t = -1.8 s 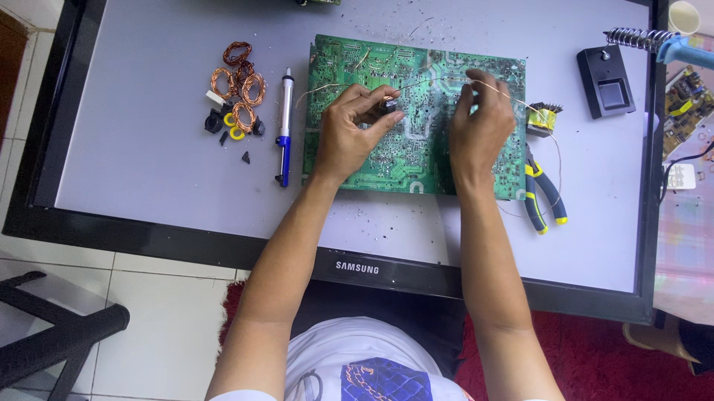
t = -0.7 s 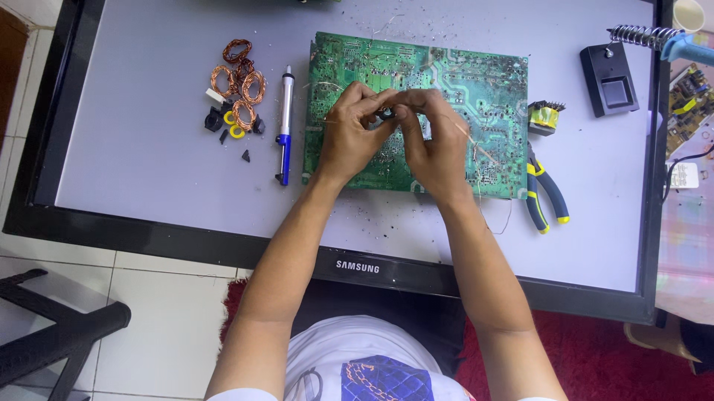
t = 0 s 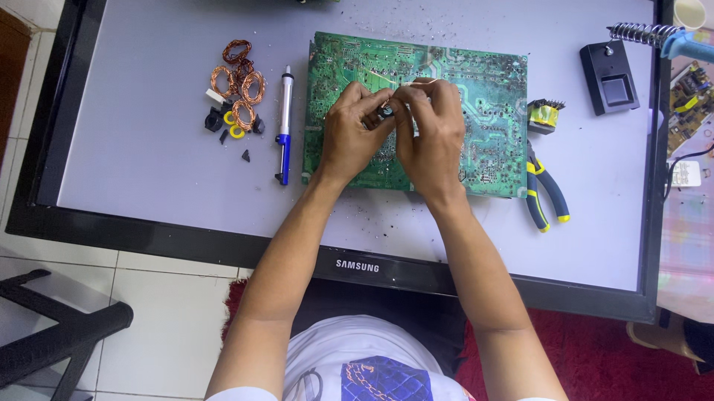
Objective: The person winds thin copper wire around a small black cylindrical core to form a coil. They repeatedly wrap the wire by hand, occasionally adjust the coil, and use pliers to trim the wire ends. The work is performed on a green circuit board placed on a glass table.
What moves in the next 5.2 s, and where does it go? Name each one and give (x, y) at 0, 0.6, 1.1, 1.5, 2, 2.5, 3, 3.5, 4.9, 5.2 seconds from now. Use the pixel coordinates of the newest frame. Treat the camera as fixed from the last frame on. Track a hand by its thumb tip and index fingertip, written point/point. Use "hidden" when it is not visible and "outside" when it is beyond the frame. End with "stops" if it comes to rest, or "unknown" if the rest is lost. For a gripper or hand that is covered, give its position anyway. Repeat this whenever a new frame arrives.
thin copper wire: (402, 89) (398, 93) (401, 97) (398, 88) (398, 98) (377, 91) (366, 78) (369, 75) (390, 97) (389, 98)
left hand: (392, 118)/(394, 91) (390, 111)/(391, 93) (400, 110)/(395, 93) (395, 120)/(395, 99) (404, 120)/(397, 87) stops
right hand: (400, 97)/(394, 97) (390, 101)/(387, 101) (401, 98)/(401, 99) (394, 97)/(387, 103) (401, 97)/(405, 100) (399, 103)/(399, 94) (403, 104)/(403, 102) (403, 104)/(406, 102) (414, 101)/(415, 91) (402, 107)/(406, 100)

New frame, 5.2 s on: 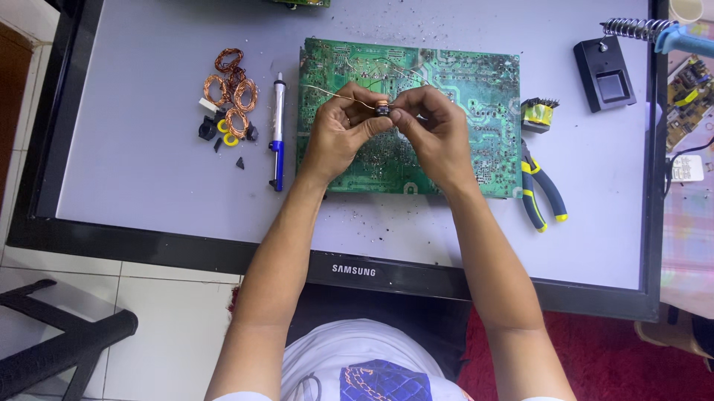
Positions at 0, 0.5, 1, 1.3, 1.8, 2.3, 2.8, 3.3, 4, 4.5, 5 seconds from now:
small black coil core: (383, 109) (386, 109) (387, 110) (382, 108) (379, 106) (371, 104) (364, 103) (366, 103) (361, 100) (358, 98) (358, 93)
thin copper wire: (378, 102) (398, 103) (425, 99) (408, 102) (406, 104) (403, 88) (407, 87) (401, 103) (407, 89) (436, 88) (425, 81)
left hand: (392, 121)/(383, 99) (396, 120)/(387, 98) (397, 120)/(388, 100) (391, 118)/(383, 99) (390, 110)/(385, 95) (380, 103)/(372, 96) (366, 100)/(357, 95) (369, 103)/(363, 99) (368, 100)/(375, 88) stops
right hand: (392, 110)/(396, 104) (405, 102)/(405, 99) (424, 96)/(422, 102) (387, 106)/(396, 111) (405, 95)/(407, 100) (461, 76)/(465, 84) (459, 82)/(449, 85) (415, 94)/(405, 82) (419, 91)/(448, 67) (527, 61)/(523, 64) (441, 82)/(461, 56)

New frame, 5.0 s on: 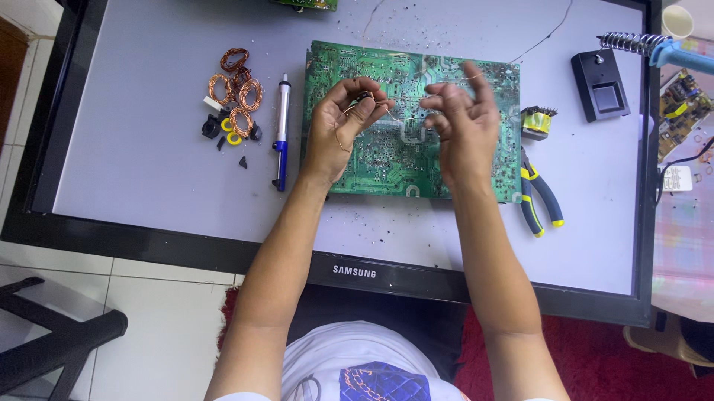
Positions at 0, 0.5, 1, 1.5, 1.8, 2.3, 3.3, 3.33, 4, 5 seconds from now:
small black coil core: (365, 97) (361, 93) (368, 99) (380, 109) (382, 113) (373, 124) (370, 123) (370, 123) (376, 127) (392, 121)
thin copper wire: (431, 87) (438, 76) (442, 84) (410, 98) (402, 106) (403, 111) (400, 99) (400, 98) (398, 98) (406, 94)
left hand: (374, 99)/(377, 90) (369, 94)/(370, 80) (381, 106)/(378, 82) (397, 123)/(388, 95) (399, 124)/(391, 95) (388, 122)/(401, 101) (389, 124)/(395, 97) (391, 124)/(396, 97) (391, 121)/(400, 100) (403, 132)/(398, 89)
right hand: (447, 89)/(465, 64) (514, 76)/(501, 83) (531, 74)/(532, 92) (407, 102)/(407, 87) (400, 109)/(403, 112) (385, 115)/(384, 116) (382, 115)/(379, 112) (383, 115)/(379, 113) (389, 112)/(387, 114) (408, 97)/(413, 102)

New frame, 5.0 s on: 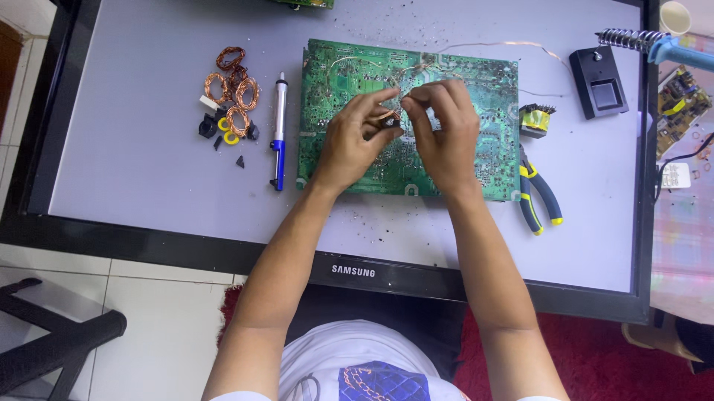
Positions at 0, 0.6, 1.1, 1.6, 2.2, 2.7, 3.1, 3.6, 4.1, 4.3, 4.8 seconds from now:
small black coil core: (390, 119) (385, 119) (382, 103) (386, 106) (382, 103) (374, 113) (369, 112) (363, 108) (358, 106) stops
thin copper wire: (404, 92) (395, 98) (394, 88) (398, 99) (401, 100) (407, 108) (404, 105) (393, 111) (401, 89) (397, 104) (410, 88)
left hand: (401, 130)/(396, 87) (395, 128)/(397, 103) (388, 111)/(381, 89) (389, 109)/(387, 90) (384, 103)/(387, 89) (375, 98)/(377, 98) (370, 102)/(370, 101) (358, 94)/(377, 100) (354, 93)/(370, 96) (352, 88)/(368, 91) (349, 87)/(361, 85)
right hand: (406, 95)/(411, 100) (393, 112)/(389, 117) (393, 109)/(399, 102) (407, 101)/(404, 105) (403, 101)/(409, 92) (414, 88)/(421, 93) (441, 83)/(445, 91) (398, 104)/(400, 111) (430, 93)/(434, 84) (401, 104)/(401, 102) (440, 87)/(444, 87)

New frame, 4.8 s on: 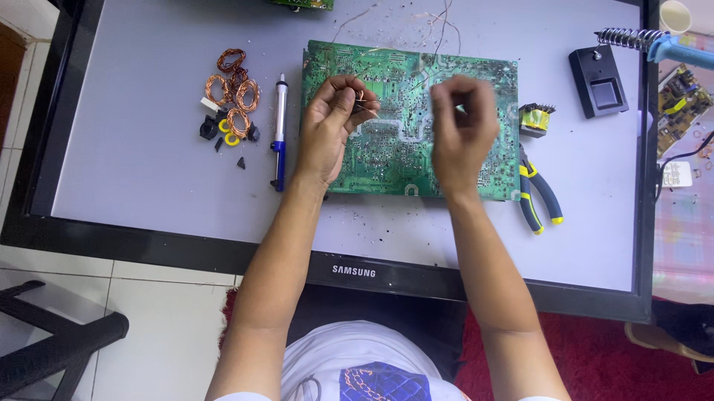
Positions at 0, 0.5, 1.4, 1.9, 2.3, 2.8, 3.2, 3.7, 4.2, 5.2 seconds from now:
small black coil core: (356, 102) (357, 100) (354, 100) (339, 94) (352, 101) (347, 108) (343, 100) (355, 103) (367, 104) (372, 112)
thin copper wire: (409, 88) (393, 93) (387, 103) (392, 102) (379, 109) (383, 105) (380, 107) (375, 104) (383, 92) (380, 103)
left hand: (349, 88)/(360, 86) (360, 90)/(366, 86) (362, 94)/(368, 86) (341, 84)/(347, 80) (358, 89)/(363, 87) (364, 93)/(367, 87) (353, 89)/(360, 81) (344, 84)/(370, 84) (364, 107)/(378, 81) (366, 101)/(366, 101)
right hand: (440, 87)/(443, 86) (411, 97)/(402, 100) (404, 102)/(400, 101) (451, 91)/(447, 91) (389, 111)/(383, 108) (408, 102)/(404, 102) (420, 119)/(398, 110) (394, 114)/(376, 105) (409, 110)/(377, 100) (392, 112)/(385, 107)

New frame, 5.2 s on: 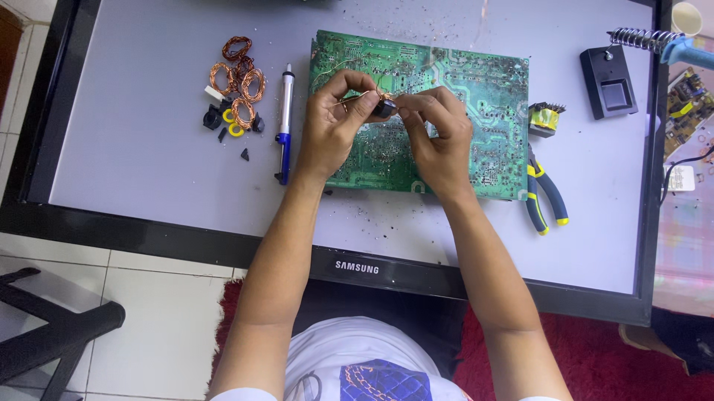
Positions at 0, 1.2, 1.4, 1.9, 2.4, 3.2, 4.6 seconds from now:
small black coil core: (383, 107) (383, 114) (392, 121) (413, 137) (421, 134) (419, 150) hidden
thin copper wire: (390, 98) (393, 103) (388, 99) (387, 111) (395, 112) (402, 107) (391, 105)
left hand: (377, 95)/(377, 95) (384, 94)/(392, 91) (366, 100)/(389, 88) (381, 100)/(383, 113) (391, 114)/(399, 107) (395, 114)/(399, 111) (373, 100)/(381, 96)
right hand: (403, 107)/(395, 102) (386, 113)/(385, 102) (390, 112)/(387, 108) (379, 128)/(381, 127) (383, 130)/(393, 118) (410, 102)/(403, 101) (398, 115)/(397, 111)

